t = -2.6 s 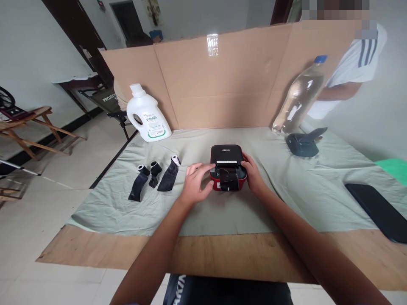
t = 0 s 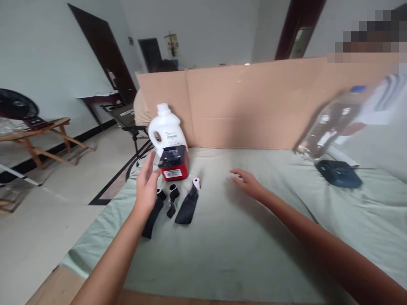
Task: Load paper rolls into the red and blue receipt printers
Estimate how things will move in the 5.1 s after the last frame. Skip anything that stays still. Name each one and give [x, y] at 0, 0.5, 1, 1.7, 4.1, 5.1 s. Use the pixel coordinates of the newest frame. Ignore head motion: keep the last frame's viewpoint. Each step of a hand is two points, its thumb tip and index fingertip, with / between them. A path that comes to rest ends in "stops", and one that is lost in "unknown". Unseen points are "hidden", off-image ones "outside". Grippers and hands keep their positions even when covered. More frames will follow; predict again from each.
small dark blue receipt printer: [338, 174] [335, 173] [285, 179] [251, 191] stops
thick paper roll with black tail: hidden hidden hidden hidden [254, 191] [236, 196]
left hand: [161, 169]/[154, 152] [267, 261]/[272, 235] [266, 264]/[270, 237] [268, 270]/[272, 243] [244, 176]/[241, 181] [239, 201]/[232, 195]
right hand: [231, 177]/[228, 172] [330, 181]/[356, 179] [282, 190]/[301, 183] [242, 201]/[261, 197] [253, 207]/[263, 178] [252, 206]/[262, 177]

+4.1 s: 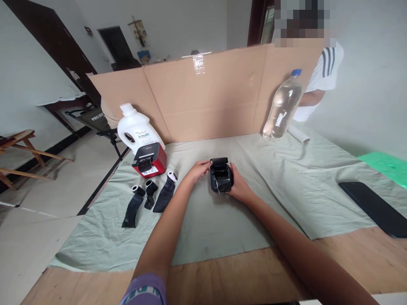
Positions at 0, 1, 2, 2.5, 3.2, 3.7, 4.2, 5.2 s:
paper roll with wide black tail: [171, 179] [171, 179] [171, 179] [171, 179] [209, 163] [211, 162] [217, 166] [217, 169]
thick paper roll with black tail: [221, 173] [196, 179] [102, 217] [105, 217] stops
left hand: [213, 162]/[213, 166] [200, 183]/[196, 179] [115, 203]/[97, 208] [157, 179]/[154, 173] [208, 168]/[208, 154] [209, 166]/[211, 156] [214, 172]/[209, 158] [226, 195]/[227, 178]
right hand: [220, 187]/[228, 161] [219, 186]/[228, 160] [218, 185]/[228, 162] [218, 185]/[227, 162] [210, 160]/[208, 159] [213, 163]/[211, 156] [220, 166]/[215, 163] [223, 168]/[220, 166]

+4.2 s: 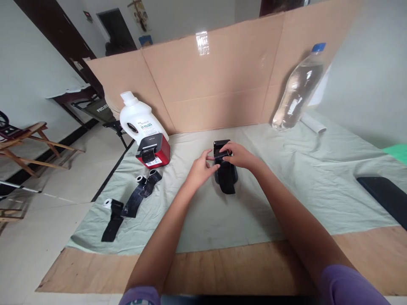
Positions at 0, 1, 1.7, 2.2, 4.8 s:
small dark blue receipt printer: [225, 169] [224, 164] [224, 163] [225, 169] [298, 143]
left hand: [218, 165]/[214, 150] [230, 188]/[232, 171] [227, 187]/[233, 177] [226, 190]/[233, 182] [133, 149]/[134, 149]
right hand: [225, 158]/[220, 155] [228, 161]/[225, 158] [229, 144]/[231, 137] [231, 159]/[228, 155] [186, 154]/[189, 141]

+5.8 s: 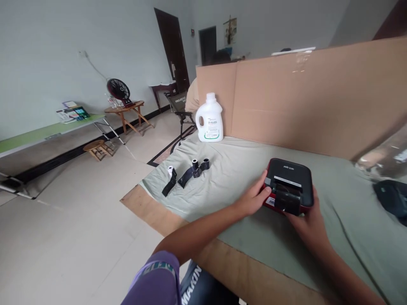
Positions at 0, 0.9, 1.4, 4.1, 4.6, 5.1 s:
red and black receipt printer: [288, 186] [287, 191] [285, 192] [273, 184] [268, 186] [283, 190]
thick paper roll with black tail: [172, 172] [172, 172] [172, 172] [172, 172] [167, 169] [239, 166]
left hand: [269, 187]/[265, 170] [269, 195]/[266, 176] [271, 197]/[268, 189] [268, 198]/[274, 188] [268, 197]/[269, 187] unknown

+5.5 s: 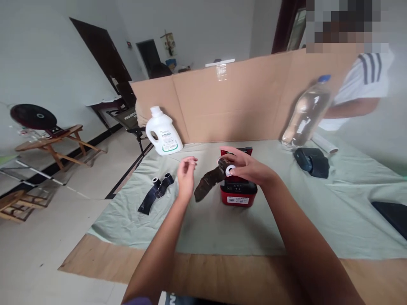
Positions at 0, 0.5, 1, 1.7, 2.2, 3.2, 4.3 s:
thick paper roll with black tail: [226, 168] [233, 167] [234, 171] [235, 173] hidden hidden hidden
left hand: [197, 161]/[198, 160] [234, 174]/[239, 159] [235, 176]/[235, 168] [238, 197]/[245, 185] [233, 187]/[240, 191] [225, 178]/[221, 160] [233, 176]/[235, 176]
right hand: [230, 173]/[219, 151] [238, 168]/[227, 151] [240, 175]/[238, 174] [237, 174]/[231, 172] [250, 146]/[248, 150] [253, 179]/[250, 169] [250, 153]/[244, 154]

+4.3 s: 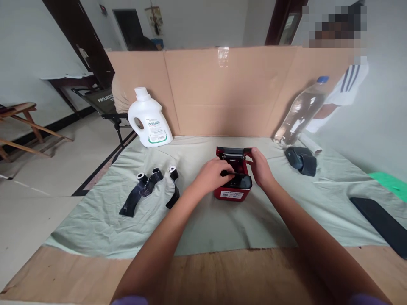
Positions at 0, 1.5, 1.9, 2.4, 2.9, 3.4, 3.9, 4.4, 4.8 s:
red and black receipt printer: [233, 178] [211, 156] [158, 143] [157, 150] stops
small dark blue receipt printer: [300, 160] [300, 160] [300, 160] [300, 160] [301, 161] [299, 162] [242, 172] [231, 174] [232, 178]
right hand: [252, 150]/[244, 151] [213, 171]/[222, 145] [159, 151]/[162, 134] [164, 155]/[166, 143] [293, 172]/[298, 168] [291, 160]/[306, 153] [234, 174]/[246, 161] [221, 176]/[235, 162] [238, 156]/[232, 156]

